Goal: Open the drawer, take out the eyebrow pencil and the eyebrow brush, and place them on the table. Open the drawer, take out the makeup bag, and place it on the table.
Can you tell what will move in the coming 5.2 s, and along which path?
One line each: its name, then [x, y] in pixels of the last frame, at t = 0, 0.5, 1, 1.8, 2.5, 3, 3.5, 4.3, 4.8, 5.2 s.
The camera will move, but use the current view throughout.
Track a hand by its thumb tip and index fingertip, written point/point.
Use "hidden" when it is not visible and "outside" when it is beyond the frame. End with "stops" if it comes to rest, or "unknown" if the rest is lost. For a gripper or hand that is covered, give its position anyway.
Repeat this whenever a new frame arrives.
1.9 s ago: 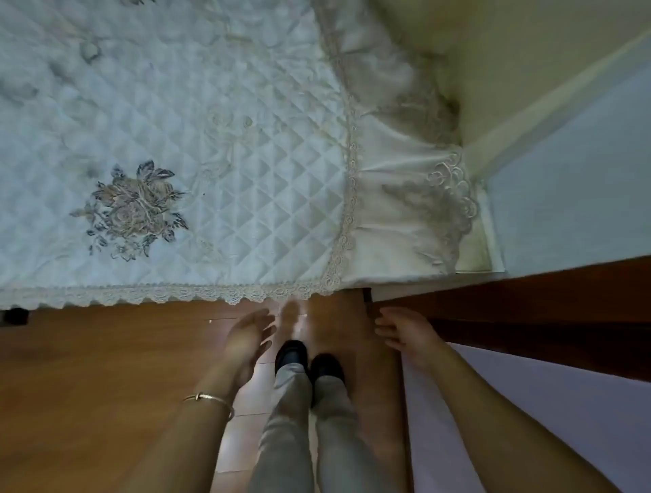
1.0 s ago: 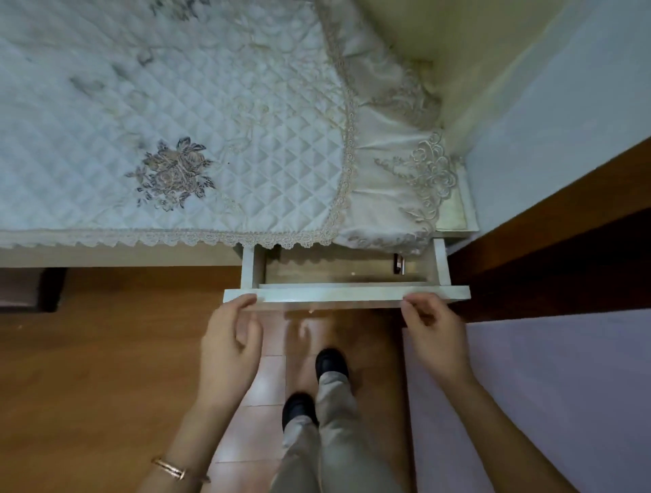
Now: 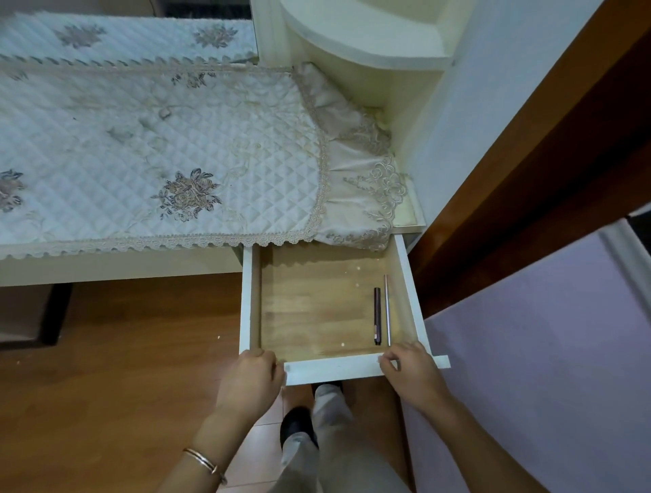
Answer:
small white drawer with wooden bottom: [334, 310] [325, 307] [325, 307] [325, 307] [325, 307] [333, 311] [329, 297] [326, 270] [323, 254] [323, 254]
black eyebrow pencil: [377, 315] [380, 303] [337, 296] [238, 167] [241, 175] stops
thin silver eyebrow brush: [388, 310] [388, 310] [386, 300] [299, 168] [291, 174] stops
left hand: [280, 352]/[273, 373] [379, 315]/[371, 320] [336, 309]/[332, 308] [239, 166]/[236, 168] [230, 199]/[234, 199] [294, 370]/[290, 378] [290, 357]/[279, 338] [259, 243]/[260, 223] [252, 365]/[246, 357] outside
right hand: [381, 352]/[381, 362] [390, 337]/[387, 344] [382, 315]/[383, 310] [298, 178]/[299, 164] [320, 205]/[317, 197] [387, 365]/[393, 371] [382, 351]/[385, 330] [368, 245]/[372, 220] [382, 327]/[377, 303] [373, 444]/[373, 450]

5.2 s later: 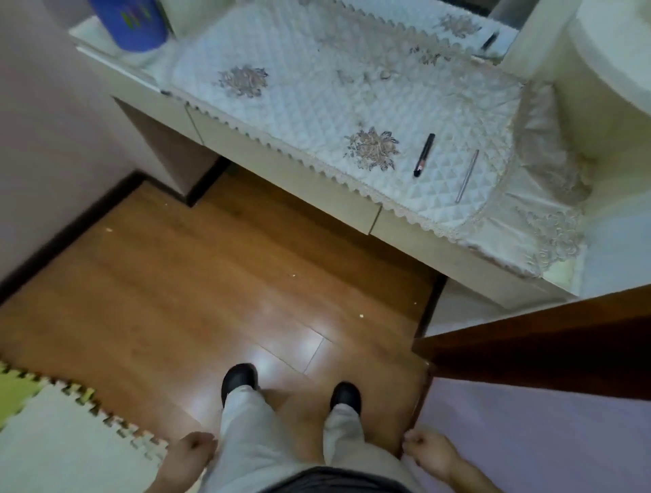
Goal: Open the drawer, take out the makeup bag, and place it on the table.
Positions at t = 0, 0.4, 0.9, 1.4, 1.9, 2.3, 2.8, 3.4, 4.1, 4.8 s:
wide white drawer: [280, 171] [280, 171] [280, 171] [280, 171] [280, 171] [280, 171] [280, 171] [271, 181] [244, 201] [243, 215]
left hand: [213, 450]/[208, 465] [96, 369]/[102, 369] [98, 315]/[95, 316] [144, 204]/[148, 205] [209, 167]/[214, 173] [225, 162]/[237, 165] [199, 172]/[206, 172] [211, 143]/[216, 148] [172, 191]/[159, 194] [170, 193]/[168, 202]
right hand: [404, 442]/[404, 446] [294, 349]/[293, 346] [256, 345]/[247, 344] [265, 238]/[260, 237] [278, 209]/[281, 218] [297, 200]/[297, 192] [267, 208]/[272, 212] [289, 188]/[295, 194] [246, 240]/[244, 248] [226, 229]/[238, 234]

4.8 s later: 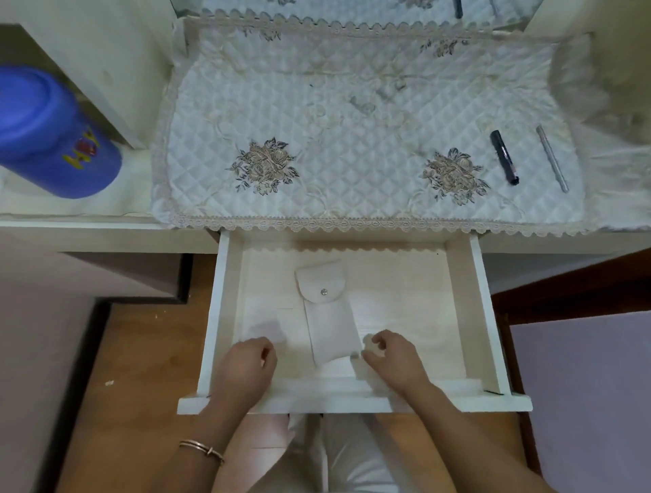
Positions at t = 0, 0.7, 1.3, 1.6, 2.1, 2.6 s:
cream makeup pouch: [329, 312] [319, 289] [330, 142] [333, 141] stops
left hand: [271, 348]/[272, 358] [227, 320]/[214, 293] [229, 309]/[216, 289] [231, 316]/[217, 289] [234, 357]/[230, 334] [263, 405]/[262, 381]
right hand: [362, 350]/[368, 343] [329, 311]/[341, 304] [327, 152]/[355, 130] [320, 187]/[333, 155] [363, 305]/[367, 274] [383, 425]/[390, 406]

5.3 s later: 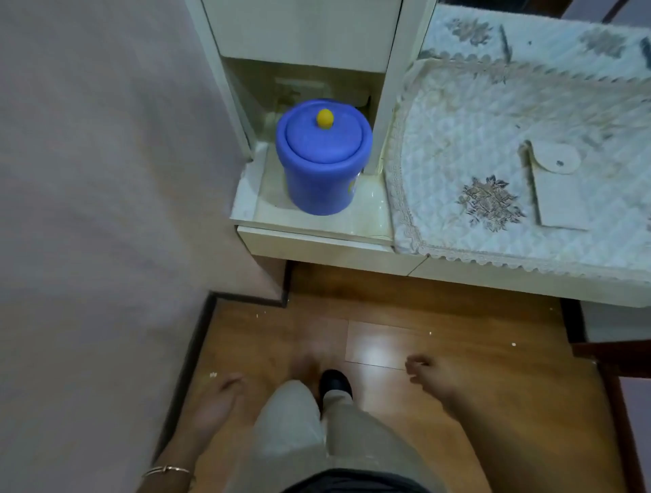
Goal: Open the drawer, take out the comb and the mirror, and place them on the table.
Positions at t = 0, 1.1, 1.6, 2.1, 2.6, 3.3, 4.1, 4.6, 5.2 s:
small white drawer with wooden bottom: [328, 252] [318, 255] [332, 267] [329, 260] [322, 296] [318, 301] stops
white comb: hidden hidden [308, 248] [308, 248] [308, 248] [293, 313] [299, 310] [301, 273] [452, 187]
yellow hand mirror: hidden hidden [345, 259] [345, 259] [345, 259] [345, 259] [346, 292] [354, 273] [507, 176]
left hand: [242, 386]/[250, 381] [267, 264]/[269, 257] [250, 284]/[256, 283] [265, 264]/[266, 254] [256, 311]/[240, 332] [294, 310]/[281, 307] [308, 318]/[286, 293] [307, 276]/[308, 268] [450, 174]/[448, 165]
right hand: [410, 365]/[407, 363] [370, 270]/[373, 268] [362, 296]/[367, 295] [367, 273]/[372, 273] [367, 335]/[376, 354] [338, 323]/[345, 323] [336, 316]/[343, 313] [353, 310]/[362, 308] [504, 199]/[512, 199]

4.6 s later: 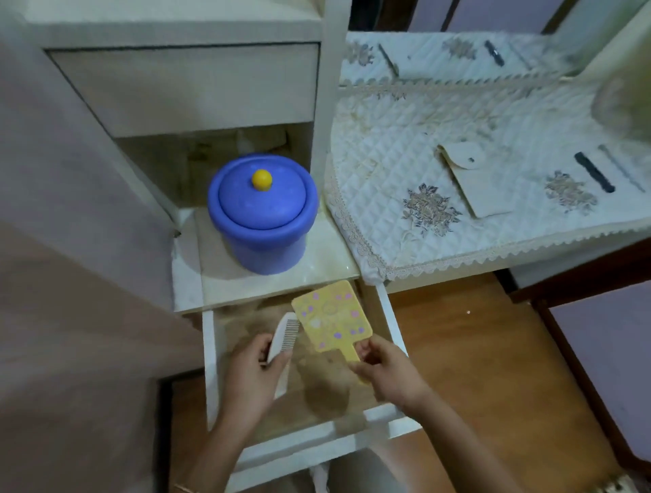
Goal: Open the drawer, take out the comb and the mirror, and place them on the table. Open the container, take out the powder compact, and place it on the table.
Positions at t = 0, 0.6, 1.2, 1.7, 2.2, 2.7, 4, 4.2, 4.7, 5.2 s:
small white drawer with wooden bottom: [305, 376] [305, 376] [305, 376] [305, 376] [309, 377] [302, 328] [267, 281] stops
white comb: [283, 349] [395, 208] [394, 200] stops
yellow hand mirror: [334, 322] [434, 184] [426, 183] stops
blue lid with yellow knob: [262, 194] [262, 194] [262, 194] [262, 194] [262, 194] [262, 194] [263, 197] [264, 197] [337, 183] [314, 184]
round white powder compact: hidden hidden hidden hidden hidden hidden hidden hidden [281, 205] [244, 173]
left hand: [289, 348]/[287, 340] [391, 197]/[385, 189] [385, 206]/[381, 196] [301, 392]/[302, 388] [268, 486]/[267, 456] [257, 386]/[245, 345] [232, 234]/[210, 201] [217, 220]/[214, 171] [290, 216]/[276, 196] [262, 189]/[246, 165]
right hand: [349, 365]/[359, 362] [442, 206]/[449, 206] [440, 212]/[437, 203] [406, 354]/[395, 350] [380, 447]/[378, 426] [353, 368]/[356, 318] [245, 177]/[257, 158] [247, 176]/[253, 175] [340, 159]/[339, 143] [318, 161]/[315, 144]

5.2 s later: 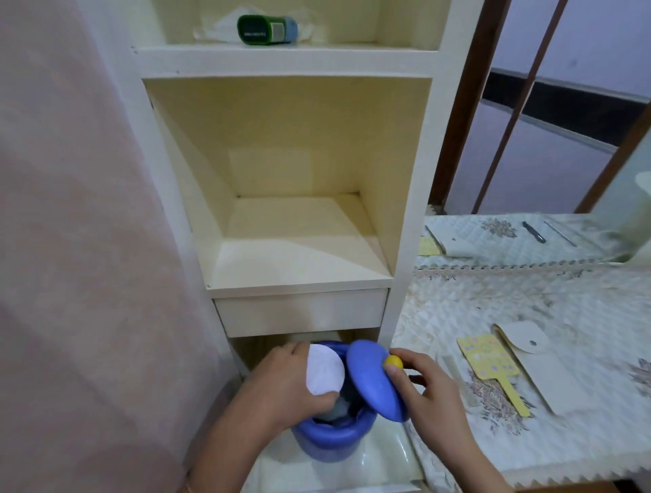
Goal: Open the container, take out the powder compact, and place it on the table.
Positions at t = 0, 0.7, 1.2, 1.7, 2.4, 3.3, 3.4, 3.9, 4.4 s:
blue lid with yellow knob: [379, 379] [331, 387] [322, 383] [322, 383] [322, 383] hidden hidden hidden hidden
round white powder compact: [321, 370] [290, 385] [472, 423] [507, 416] [560, 372] [617, 365] [615, 367] [612, 367] [622, 339]
left hand: [336, 391]/[323, 359] [308, 411]/[284, 349] [493, 455]/[463, 394] [535, 424]/[490, 410] [587, 398]/[553, 351] [645, 391]/[591, 361] [641, 396]/[588, 365] outside/[593, 360] outside/[638, 334]
right hand: [386, 367]/[385, 359] [329, 391]/[326, 357] [508, 413]/[498, 400] [555, 444]/[547, 417] [566, 392]/[543, 363] [600, 322]/[622, 337] [593, 317]/[622, 332] [627, 332]/[617, 329] outside

